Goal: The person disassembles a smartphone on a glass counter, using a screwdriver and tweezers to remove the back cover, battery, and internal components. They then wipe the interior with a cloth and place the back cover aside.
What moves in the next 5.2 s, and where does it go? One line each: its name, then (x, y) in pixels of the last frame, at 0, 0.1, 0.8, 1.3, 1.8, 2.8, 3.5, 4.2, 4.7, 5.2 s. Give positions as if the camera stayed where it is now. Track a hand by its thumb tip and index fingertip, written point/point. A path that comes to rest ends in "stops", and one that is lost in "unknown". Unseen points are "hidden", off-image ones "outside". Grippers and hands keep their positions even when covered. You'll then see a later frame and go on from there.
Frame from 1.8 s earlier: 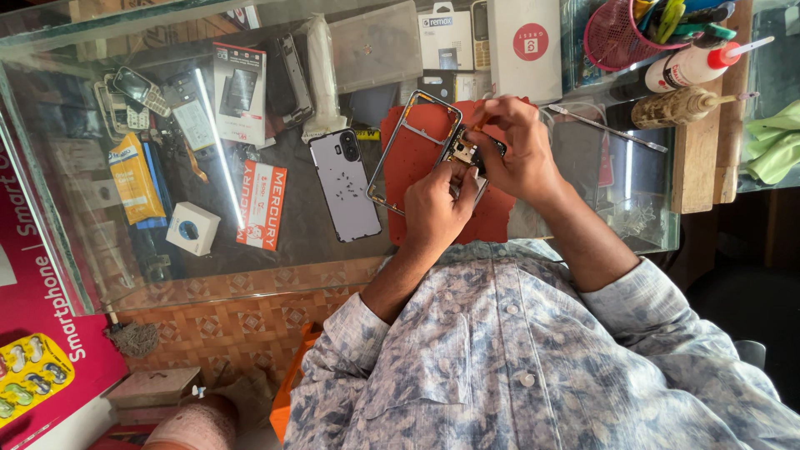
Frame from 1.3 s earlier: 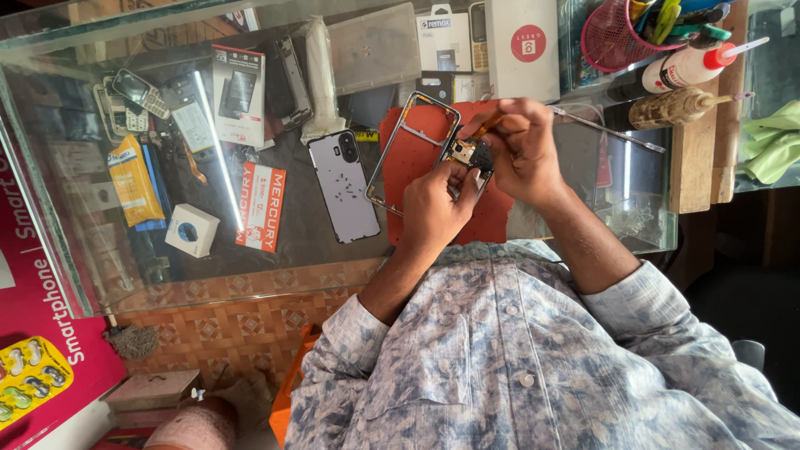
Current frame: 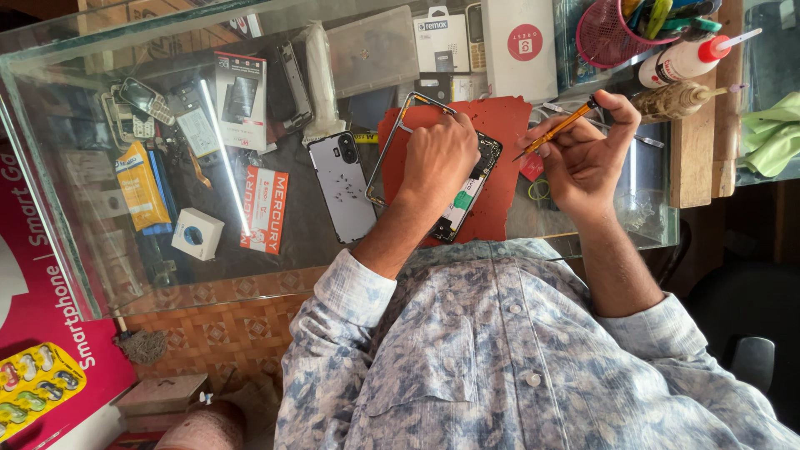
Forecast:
opened smartphone body with battery: (464, 186) (464, 186) (464, 186) (464, 186) (464, 186) (472, 186) stops
orange screwdriver: (559, 127) (560, 127) (555, 133) (552, 136) (536, 147) (495, 162) (542, 103) (579, 94) (576, 137) (553, 147)
hollow metal phone frame: (408, 148) (408, 148) (408, 148) (408, 148) (408, 148) (408, 148) (408, 148) (408, 148) (408, 148) (424, 151)
black and white motherboard cover: (485, 153) (485, 153) (485, 153) (485, 153) (485, 153) (482, 149) (504, 118) (541, 101) stops
left hand: (472, 145)/(455, 137) (463, 144)/(446, 132) (454, 147)/(451, 143) (459, 142)/(457, 142) (365, 175)/(357, 174) (474, 203)/(462, 166) (475, 200)/(462, 166) (476, 198)/(463, 167) (472, 152)/(461, 151) (468, 151)/(453, 146)
right hand: (544, 141)/(595, 105) (544, 143)/(597, 106) (542, 147)/(590, 110) (540, 151)/(585, 113) (531, 166)/(555, 114) (499, 167)/(498, 153) (529, 104)/(535, 104) (569, 93)/(578, 97) (569, 137)/(575, 126) (545, 143)/(550, 132)

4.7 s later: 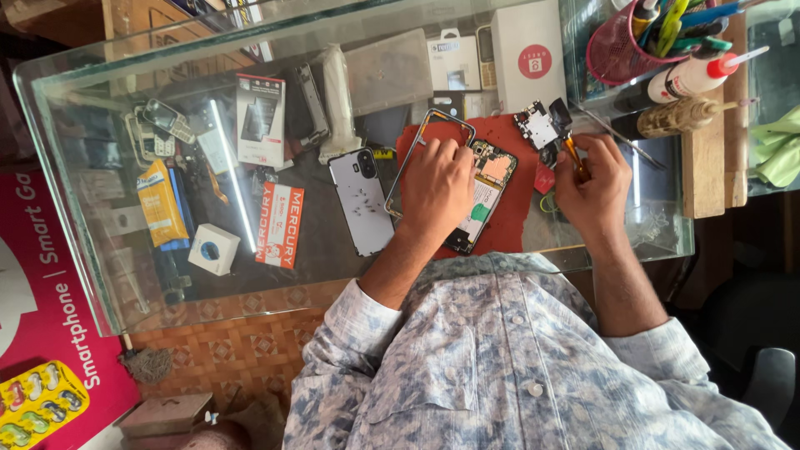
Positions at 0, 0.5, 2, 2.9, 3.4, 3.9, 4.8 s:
opened smartphone body with battery: (481, 198) (477, 200) (474, 193) (482, 193) (478, 194) (453, 205) (472, 200)
orange screwdriver: (572, 153) (551, 162) hidden (585, 143) hidden hidden (608, 143)
hollow metal phone frame: (429, 162) (424, 169) (399, 169) (288, 222) stops
small black speaker cover: hidden hidden hidden hidden hidden (449, 256) (473, 255)
left hand: (472, 168)/(462, 167) (469, 167)/(454, 163) (374, 181)/(372, 178) (489, 218)/(432, 174) (494, 209)/(453, 166) (460, 213)/(446, 178) (475, 227)/(456, 168)
right hand: (566, 153)/(571, 143) (543, 159)/(548, 148) (450, 252)/(443, 228) (589, 158)/(591, 145) (541, 157)/(539, 121) (536, 150)/(549, 118) (499, 184)/(517, 161)

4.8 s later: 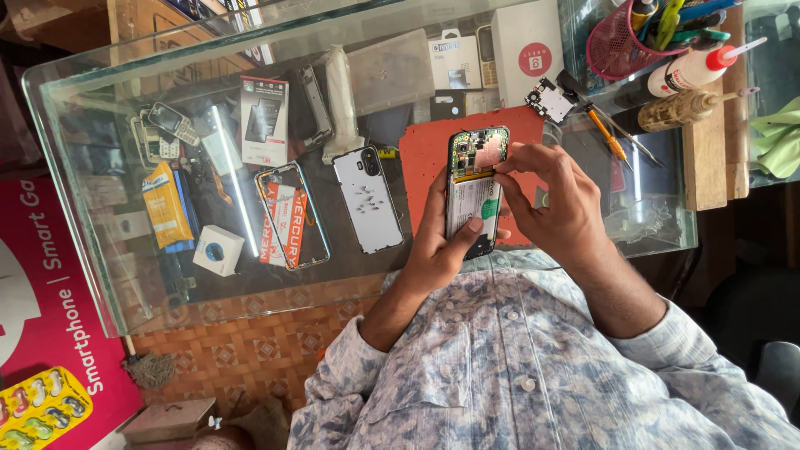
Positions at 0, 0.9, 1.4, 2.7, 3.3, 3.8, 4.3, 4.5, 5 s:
opened smartphone body with battery: (475, 193) (482, 192) (481, 189) (474, 186) (459, 172) (448, 169) (452, 172) (451, 172) (444, 171)
small black speaker cover: (476, 247) hidden hidden (482, 244) (469, 229) (465, 222) (472, 225) (474, 226) hidden
left hand: (478, 219)/(459, 161) (483, 220)/(472, 163) (485, 218)/(470, 161) (477, 212)/(460, 155) (460, 198)/(440, 153) (425, 185)/(429, 145) (461, 186)/(436, 147) (461, 187)/(435, 148) (454, 182)/(422, 145)
right hand: (502, 176)/(519, 152) (508, 176)/(530, 131) (507, 175)/(532, 140) (497, 175)/(503, 152) (480, 195)/(487, 164) (489, 195)/(495, 174) (491, 181)/(501, 173) (497, 173)/(506, 170) (469, 207)/(472, 198)

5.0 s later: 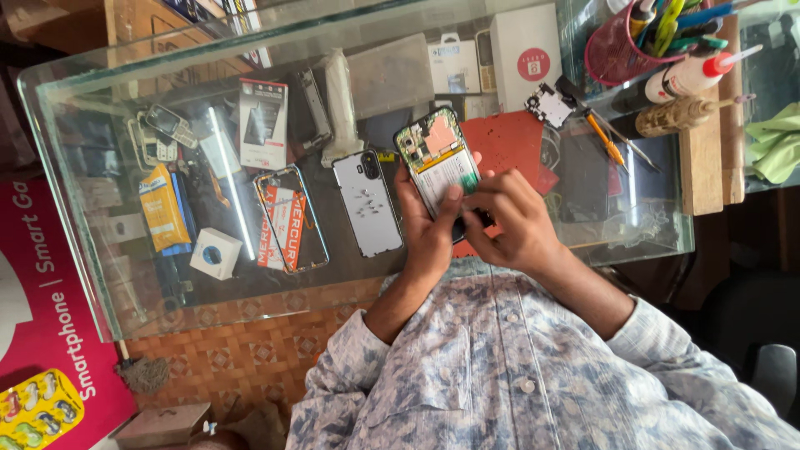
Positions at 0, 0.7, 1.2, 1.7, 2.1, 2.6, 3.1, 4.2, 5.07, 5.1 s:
opened smartphone body with battery: (444, 174) (456, 181) (448, 183) (456, 183) (452, 184) (451, 188) (440, 187) (446, 187) (457, 188) (461, 187)
small black speaker cover: hidden hidden hidden hidden hidden hidden (470, 229) (464, 230) (505, 203) (510, 198)
left hand: (454, 185)/(422, 148) (466, 200)/(437, 164) (461, 201)/(431, 169) (464, 207)/(439, 171) (460, 204)/(434, 171) (461, 208)/(434, 174) (446, 199)/(420, 167) (454, 205)/(427, 171) (397, 205)/(411, 177) (394, 204)/(409, 179)
right hand: (469, 210)/(473, 201) (484, 185)/(499, 173) (477, 189)/(486, 180) (480, 185)/(494, 177) (481, 183)/(493, 173) (477, 188)/(490, 177) (491, 181)/(494, 177) (475, 194)/(494, 191) (501, 168)/(505, 167) (505, 164)/(509, 163)

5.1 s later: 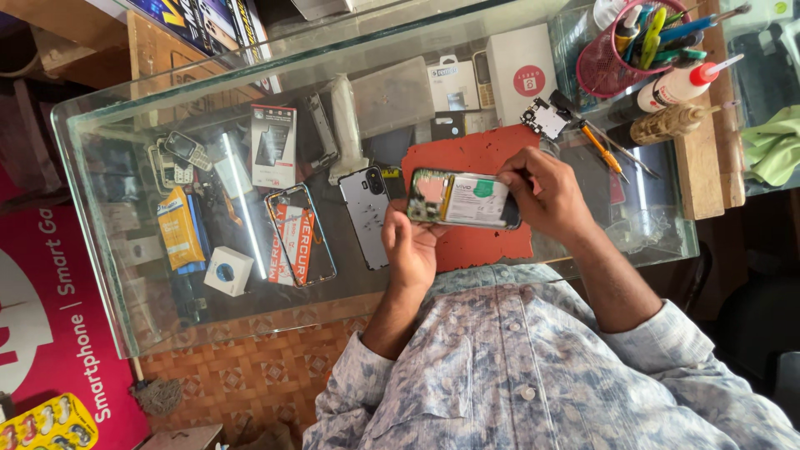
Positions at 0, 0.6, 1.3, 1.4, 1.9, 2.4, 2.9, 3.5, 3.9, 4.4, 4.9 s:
opened smartphone body with battery: (464, 199) (470, 196) (471, 186) (472, 183) (476, 182) (478, 191) stops
small black speaker cover: (511, 209) (484, 154) (489, 155) (491, 155) (491, 157) (494, 156) (499, 158) stops
left hand: (399, 217)/(414, 193) (454, 195)/(458, 186) (462, 200)/(463, 183) (462, 199)/(466, 185) (461, 196)/(469, 196) (459, 191)/(467, 198) (456, 192)/(463, 200) (455, 192)/(460, 214) stops
right hand: (505, 176)/(509, 175) (492, 163)/(499, 161) (474, 193)/(480, 197) (479, 190)/(482, 196) (472, 185)/(475, 204) (472, 178)/(483, 208) (474, 182)/(489, 211) (474, 185)/(492, 213) stops

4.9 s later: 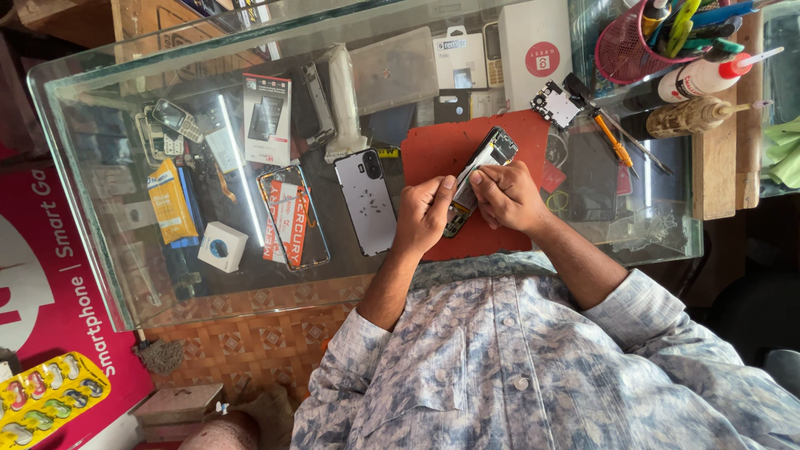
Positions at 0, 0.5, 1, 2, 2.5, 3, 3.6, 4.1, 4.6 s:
small black speaker cover: (502, 145) (504, 144) (503, 145) (507, 147) (499, 141) (491, 142) (488, 140) (502, 126) (519, 116)
left hand: (452, 177)/(454, 203) (452, 177)/(453, 205) (451, 178)/(452, 205) (452, 177)/(456, 199) (456, 182)/(464, 173) (445, 173)/(457, 170) (445, 172)/(459, 171) (447, 175)/(459, 175) (448, 183)/(462, 177)
right hand: (476, 173)/(494, 201) (476, 173)/(493, 201) (476, 175)/(494, 203) (477, 175)/(495, 205) (502, 168)/(489, 190) (504, 169)/(505, 147) (498, 169)/(495, 156) (518, 129)/(525, 127) (536, 120)/(540, 113)

